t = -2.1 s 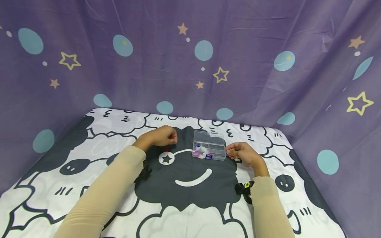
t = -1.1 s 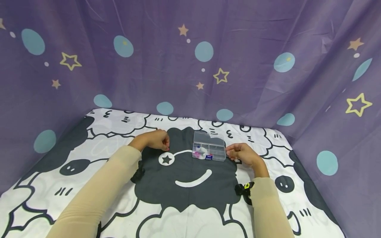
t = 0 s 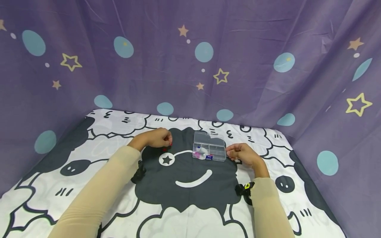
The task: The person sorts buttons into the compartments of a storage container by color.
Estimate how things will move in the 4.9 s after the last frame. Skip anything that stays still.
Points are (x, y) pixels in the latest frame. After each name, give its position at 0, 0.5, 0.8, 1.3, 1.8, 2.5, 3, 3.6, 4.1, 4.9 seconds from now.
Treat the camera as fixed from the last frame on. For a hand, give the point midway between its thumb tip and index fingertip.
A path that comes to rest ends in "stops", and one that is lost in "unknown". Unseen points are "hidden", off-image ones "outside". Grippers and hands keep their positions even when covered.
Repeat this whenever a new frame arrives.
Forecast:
red button: (170, 145) (179, 143) (187, 142) (197, 143) (209, 145) (214, 157) stops
left hand: (165, 145) (175, 142) (182, 142) (193, 143) (204, 145) (207, 148) (199, 145) (179, 143) (162, 146) (159, 149)

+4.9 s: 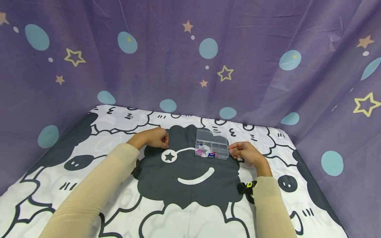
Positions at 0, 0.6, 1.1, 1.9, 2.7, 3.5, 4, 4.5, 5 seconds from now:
red button: (167, 147) (166, 147) (169, 145) (181, 143) (198, 143) (210, 146) (214, 146) (217, 156) (217, 156)
left hand: (161, 146) (160, 146) (163, 145) (176, 142) (193, 143) (204, 145) (210, 147) (209, 147) (199, 143)

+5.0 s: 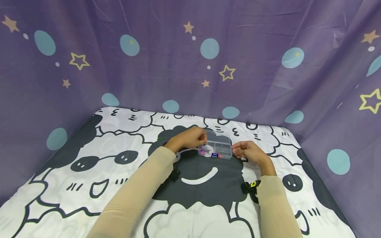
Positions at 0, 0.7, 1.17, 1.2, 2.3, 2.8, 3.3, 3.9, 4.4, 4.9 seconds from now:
green button: (161, 139) hidden hidden hidden (159, 139) (159, 139) (162, 139) (174, 138) (183, 139) (193, 140)
left hand: (202, 143) (176, 137) (161, 136) (160, 136) (153, 139) (152, 140) (157, 139) (169, 138) (178, 138) (189, 139)

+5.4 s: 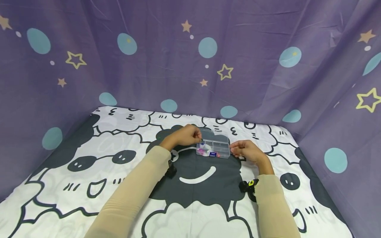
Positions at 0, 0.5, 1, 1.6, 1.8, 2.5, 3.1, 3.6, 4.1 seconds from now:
green button: (201, 140) (208, 141) (208, 147) stops
left hand: (196, 141) (203, 141) (200, 140) (187, 138) (181, 138) (160, 138) (153, 137) stops

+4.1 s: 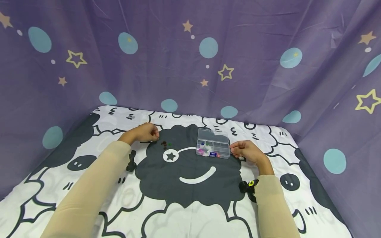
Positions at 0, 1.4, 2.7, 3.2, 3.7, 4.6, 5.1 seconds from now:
green button: (158, 139) (177, 136) (205, 138) (208, 142) stops
left hand: (153, 139) (172, 135) (199, 137) (203, 141) (203, 142) (186, 134) (174, 133)

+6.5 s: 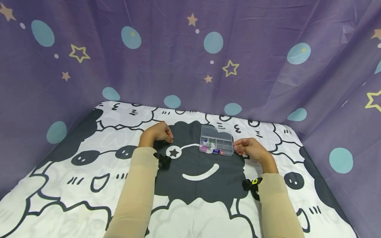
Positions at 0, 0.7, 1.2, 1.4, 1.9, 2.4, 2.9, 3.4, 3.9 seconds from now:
green button: (171, 141) (172, 140) (174, 138) (176, 136) (183, 134) (189, 134) (195, 134) (203, 136) (208, 138)
left hand: (167, 141) (167, 140) (170, 137) (172, 135) (179, 133) (184, 133) (191, 134) (198, 137) (203, 137)

